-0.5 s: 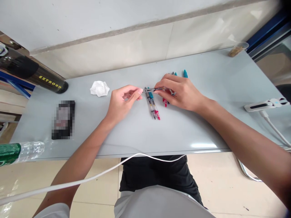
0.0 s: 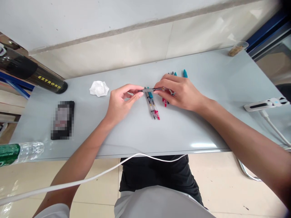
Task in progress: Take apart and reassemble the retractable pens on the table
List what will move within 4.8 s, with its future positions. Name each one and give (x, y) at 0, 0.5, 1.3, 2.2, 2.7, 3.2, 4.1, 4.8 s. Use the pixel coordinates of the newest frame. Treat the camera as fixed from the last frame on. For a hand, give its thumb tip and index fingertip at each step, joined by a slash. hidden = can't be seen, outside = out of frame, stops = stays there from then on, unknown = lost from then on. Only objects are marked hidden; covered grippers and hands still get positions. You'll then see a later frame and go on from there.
gray retractable pen: (158, 90) (158, 90) (159, 91) (159, 94) (157, 92) (181, 63) (200, 72) (177, 58)
gray retractable pen: (149, 104) (149, 104) (149, 104) (149, 104) (149, 104) (149, 104) (149, 104) (133, 100)
left hand: (146, 93)/(143, 90) (145, 91)/(144, 92) (147, 93)/(144, 91) (147, 96)/(147, 92) (146, 96)/(147, 91) (150, 104)/(153, 96) (148, 104)/(151, 101) (142, 98)/(139, 98)
right hand: (158, 95)/(153, 91) (157, 95)/(153, 92) (158, 94)/(155, 93) (157, 95)/(156, 98) (156, 93)/(159, 96) (196, 40)/(191, 59) (213, 47)/(216, 67) (191, 47)/(185, 56)

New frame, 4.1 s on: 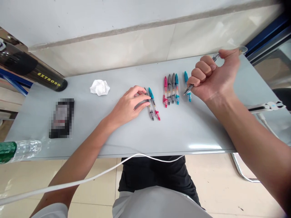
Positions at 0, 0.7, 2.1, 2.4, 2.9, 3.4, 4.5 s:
gray retractable pen: (202, 74) (181, 59) (186, 80) stops
gray retractable pen: (149, 105) (135, 100) (136, 86) (141, 87) (143, 90) (147, 91) (148, 88)
left hand: (150, 104)/(152, 101) (143, 98)/(140, 98) (132, 77)/(132, 79) (136, 80)/(132, 82) (143, 88)/(134, 81) (148, 91)/(134, 97) (146, 89)/(141, 94)
right hand: (215, 50)/(217, 69) (194, 49)/(187, 58) (176, 75)/(179, 70) (174, 76)/(180, 71) (174, 72)/(176, 65) (161, 94)/(153, 94) (165, 89)/(154, 88)

